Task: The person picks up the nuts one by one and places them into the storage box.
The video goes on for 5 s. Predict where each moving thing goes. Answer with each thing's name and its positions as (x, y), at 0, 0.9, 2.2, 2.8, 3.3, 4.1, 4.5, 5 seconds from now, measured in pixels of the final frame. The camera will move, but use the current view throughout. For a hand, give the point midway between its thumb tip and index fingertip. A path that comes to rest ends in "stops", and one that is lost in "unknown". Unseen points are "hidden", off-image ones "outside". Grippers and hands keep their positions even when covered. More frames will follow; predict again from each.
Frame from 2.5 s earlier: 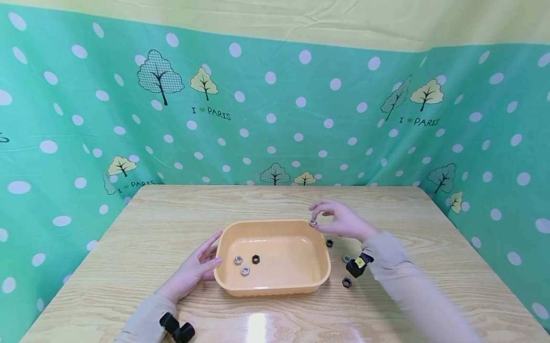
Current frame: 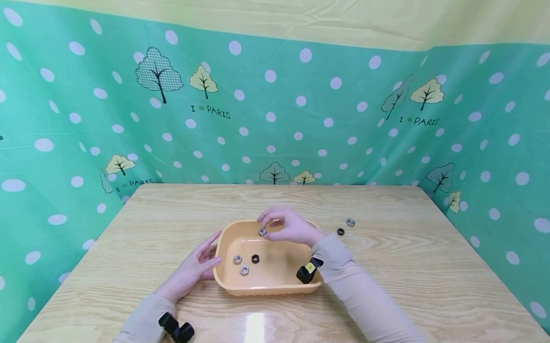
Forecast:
small silver hex nut: (262, 232) (256, 247) (258, 268) stops
right hand: (260, 236) (253, 252) (256, 272) (258, 273) (258, 273) (254, 267) (254, 267) (254, 251)

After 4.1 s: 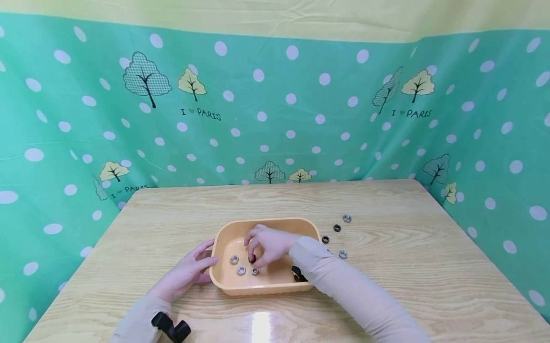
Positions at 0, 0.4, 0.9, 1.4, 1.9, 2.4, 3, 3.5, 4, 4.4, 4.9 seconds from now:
right hand: (250, 268) (249, 269) (249, 252) (270, 229) (308, 217) (331, 212) (350, 207) (348, 209) (344, 213) (344, 217) (344, 220)

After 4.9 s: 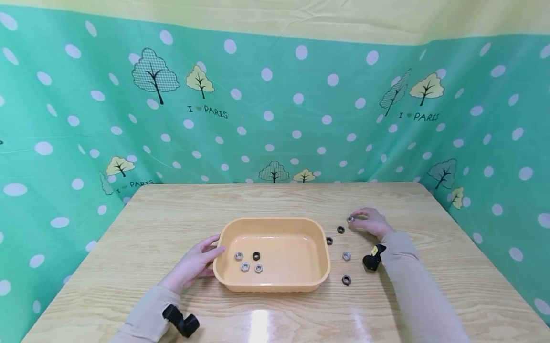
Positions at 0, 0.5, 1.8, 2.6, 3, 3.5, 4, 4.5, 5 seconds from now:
large silver hex nut: (351, 219) (351, 219) (350, 219) (352, 218) (349, 216) (354, 213) (344, 211) (335, 208) (327, 204)
right hand: (348, 222) (350, 224) (350, 222) (352, 220) (350, 217) (354, 215) (343, 213) (334, 210) (326, 206)

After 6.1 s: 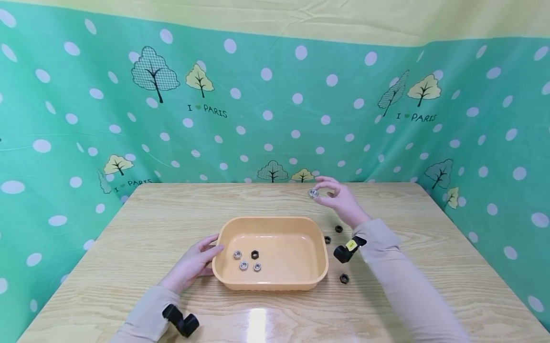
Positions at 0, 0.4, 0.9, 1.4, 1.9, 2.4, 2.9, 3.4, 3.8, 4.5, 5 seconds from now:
large silver hex nut: (314, 193) (301, 191) (285, 196) (276, 201) (270, 214) (264, 236) (264, 247) (265, 252) stops
right hand: (310, 196) (297, 194) (282, 200) (274, 205) (267, 219) (262, 239) (263, 250) (265, 257) stops

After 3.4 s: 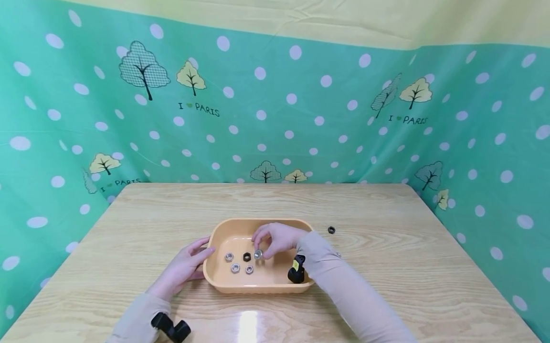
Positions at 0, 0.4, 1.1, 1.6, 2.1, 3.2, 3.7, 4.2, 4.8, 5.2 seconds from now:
right hand: (257, 259) (257, 261) (258, 263) (258, 263) (258, 263) (253, 260) (251, 253) (250, 241) (265, 221) (281, 217)

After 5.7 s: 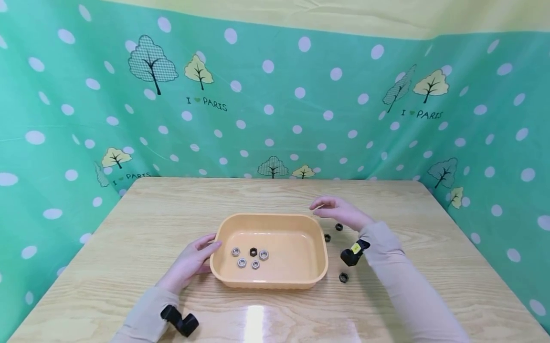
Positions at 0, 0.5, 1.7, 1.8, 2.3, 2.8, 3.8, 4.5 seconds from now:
right hand: (310, 212) (324, 216) (337, 224) (338, 224) (340, 227) (339, 230) (338, 230) (338, 225)

